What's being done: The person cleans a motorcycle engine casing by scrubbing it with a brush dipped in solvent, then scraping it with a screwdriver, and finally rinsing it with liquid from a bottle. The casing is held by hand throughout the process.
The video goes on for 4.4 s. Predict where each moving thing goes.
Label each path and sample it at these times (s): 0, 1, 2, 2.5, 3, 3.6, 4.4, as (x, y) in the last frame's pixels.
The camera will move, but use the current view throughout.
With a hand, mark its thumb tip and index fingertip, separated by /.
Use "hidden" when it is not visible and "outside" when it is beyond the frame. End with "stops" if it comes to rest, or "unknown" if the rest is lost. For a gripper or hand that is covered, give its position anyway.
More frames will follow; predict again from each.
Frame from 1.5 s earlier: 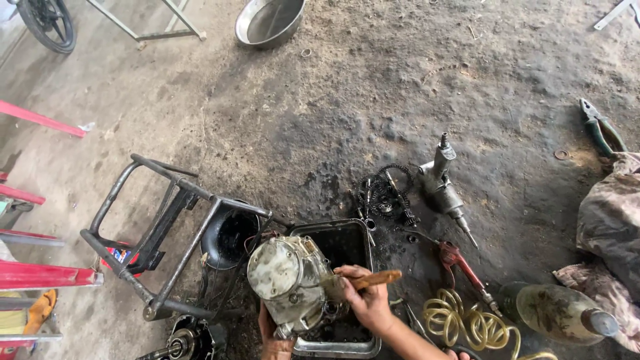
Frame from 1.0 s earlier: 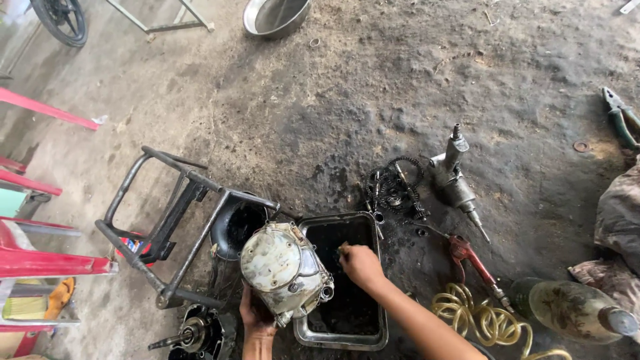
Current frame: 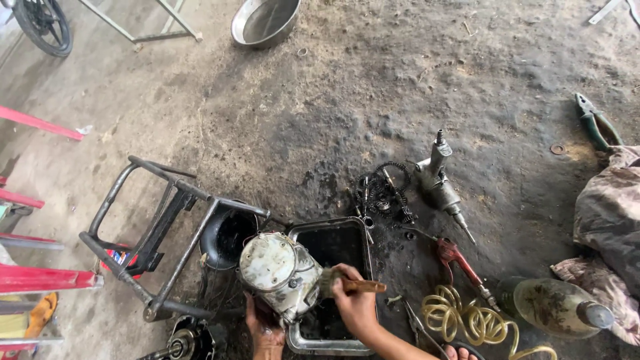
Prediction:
silver engine casing cover: (281, 275) (272, 286) hidden hidden hidden (299, 275) (336, 305)
wooden-handled paintbrush: (351, 286) (347, 274) (352, 262) (338, 262) (356, 272) (371, 269) (395, 306)
right hand: (335, 282)/(336, 269) (329, 279)/(322, 269) (334, 266)/(328, 256) (338, 263)/(339, 254) (341, 271)/(332, 264) (358, 273)/(362, 273) (395, 323)/(393, 319)

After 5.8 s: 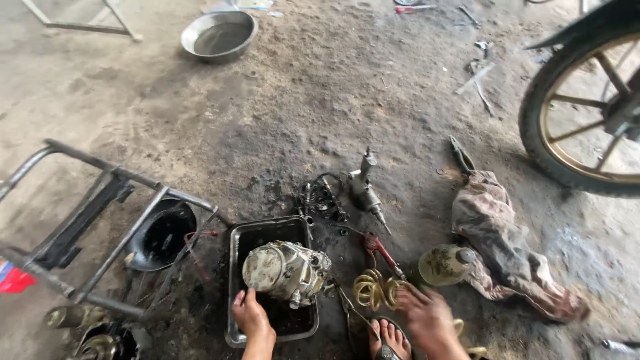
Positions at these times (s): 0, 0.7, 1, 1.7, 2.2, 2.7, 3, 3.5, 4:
silver engine casing cover: (285, 272) (257, 313) (238, 343) stops
large grimy plastic bottle: (444, 265) (428, 274) (435, 220) (310, 302) (306, 315) (299, 312) (266, 324) (286, 319) (305, 317)
left hand: (250, 287)/(250, 292) (279, 263)/(267, 254) (279, 249)/(299, 250) (315, 262)/(315, 262) (315, 284)/(322, 278) (298, 271)/(300, 275) (288, 258)/(299, 259) (254, 270)/(298, 248) (302, 268)/(300, 272)
right hand: (426, 287)/(406, 286) (445, 258)/(433, 259) (450, 225)/(446, 219) (317, 293)/(348, 248) (311, 308)/(335, 275) (300, 307)/(340, 264) (280, 324)/(315, 272) (289, 320)/(324, 274) (304, 309)/(343, 262)

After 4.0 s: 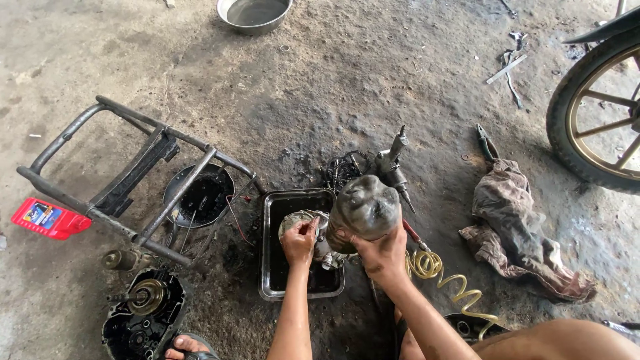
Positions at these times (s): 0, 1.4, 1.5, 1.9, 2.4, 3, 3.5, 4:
silver engine casing cover: (314, 236) (302, 232) (298, 232) (294, 236) (302, 239) (295, 239) (268, 242) (268, 250)
large grimy plastic bottle: (364, 212) (385, 198) (385, 198) (373, 199) (391, 194) (369, 198) (357, 204) (351, 206)
left hand: (318, 221)/(315, 226) (282, 217)/(261, 208) (280, 218)/(257, 206) (283, 224)/(265, 210) (280, 230)/(292, 225) (289, 238)/(301, 229) (294, 233)/(276, 226) (305, 235)/(280, 228)
right hand: (340, 232)/(374, 196) (360, 222)/(393, 193) (357, 222)/(387, 193) (349, 223)/(372, 195) (362, 216)/(401, 186) (347, 214)/(391, 179) (336, 224)/(363, 196) (332, 227)/(369, 190)

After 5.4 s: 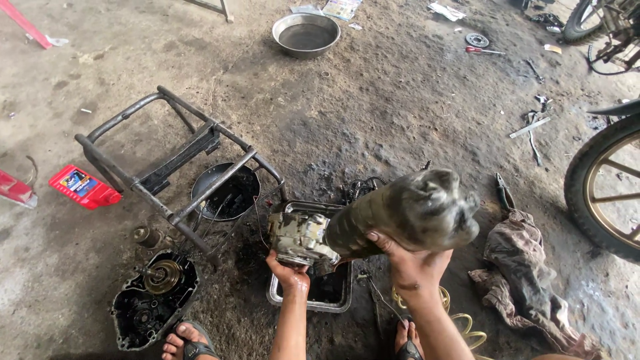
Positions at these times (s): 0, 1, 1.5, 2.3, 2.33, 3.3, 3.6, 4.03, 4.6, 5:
silver engine casing cover: (303, 238) (296, 244) (294, 244) (288, 256) (289, 256) (305, 271) (307, 272) (307, 271) (311, 269) (314, 261)
large grimy plastic bottle: (402, 216) (407, 214) (409, 225) (409, 214) (412, 215) (420, 214) (421, 214) (420, 214) (424, 218) (416, 220)
left hand: (271, 251)/(282, 238) (282, 250)/(315, 239) (290, 249)/(324, 242) (294, 252)/(322, 249) (294, 252)/(322, 249) (283, 267)/(309, 264) (283, 267)/(309, 265) (288, 265)/(312, 263) (325, 247)/(348, 244) (333, 246)/(356, 244)
right hand: (375, 235)/(411, 209) (379, 231)/(403, 212) (380, 245)/(401, 222) (381, 237)/(406, 214) (381, 237)/(407, 213) (391, 230)/(422, 213) (391, 229)/(418, 215) (390, 230)/(418, 215) (394, 235)/(424, 216) (384, 238)/(407, 221)

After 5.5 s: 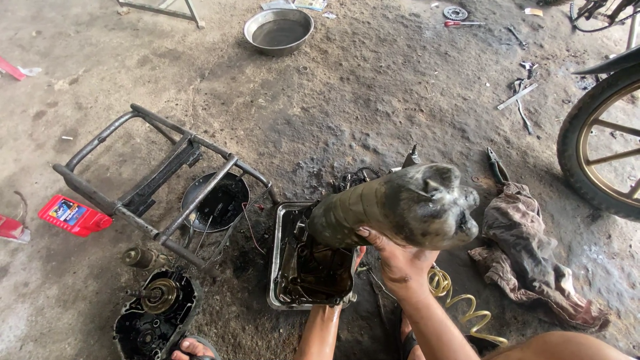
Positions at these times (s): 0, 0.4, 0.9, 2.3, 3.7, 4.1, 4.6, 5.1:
silver engine casing cover: (316, 265) (322, 268) (323, 273) (305, 244) (298, 244) (294, 240) (291, 238) (265, 224)
large grimy plastic bottle: (394, 208) (395, 210) (396, 212) (405, 201) (390, 207) (393, 210) (393, 212) (398, 216)
left hand: (363, 248)/(349, 225) (366, 250)/(353, 227) (358, 252)/(345, 226) (274, 255)/(282, 224) (261, 260)/(282, 225) (255, 253)/(272, 220) (252, 247)/(265, 202) (228, 236)/(243, 178)
right hand: (367, 231)/(388, 209) (366, 236)/(384, 215) (365, 236)/(386, 215) (417, 188)/(429, 185) (368, 228)/(385, 201) (368, 231)/(383, 204) (365, 237)/(371, 215) (373, 239)/(374, 218)

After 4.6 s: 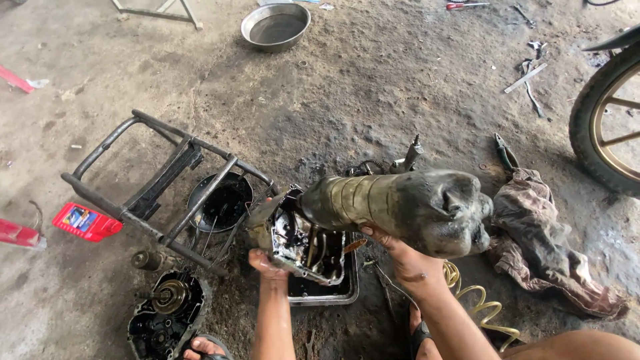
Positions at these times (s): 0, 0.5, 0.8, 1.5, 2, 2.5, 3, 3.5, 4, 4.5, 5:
silver engine casing cover: (298, 238) (271, 226) (268, 223) (288, 242) (278, 236) (268, 228) (273, 225) (267, 221) (251, 235) (252, 240) (270, 238)
large grimy plastic bottle: (396, 208) (402, 211) (407, 216) (390, 206) (381, 218) (390, 217) (384, 229) (379, 233) (377, 236) (373, 245) (401, 238)
left hand: (259, 249)/(271, 204) (235, 240)/(247, 182) (236, 239)/(246, 178) (241, 237)/(260, 191) (237, 229)/(265, 180) (228, 220)/(266, 175) (232, 229)/(273, 171) (233, 235)/(268, 171) (212, 234)/(243, 184) (229, 205)/(248, 181) (235, 208)/(253, 175)
right hand: (369, 235)/(374, 212) (377, 236)/(377, 215) (382, 239)/(382, 218) (373, 234)/(389, 200) (370, 251)/(373, 217) (381, 252)/(380, 222) (370, 267)/(377, 233) (373, 271)/(370, 247) (368, 273)/(359, 253) (364, 286)/(351, 267) (376, 268)/(374, 238)

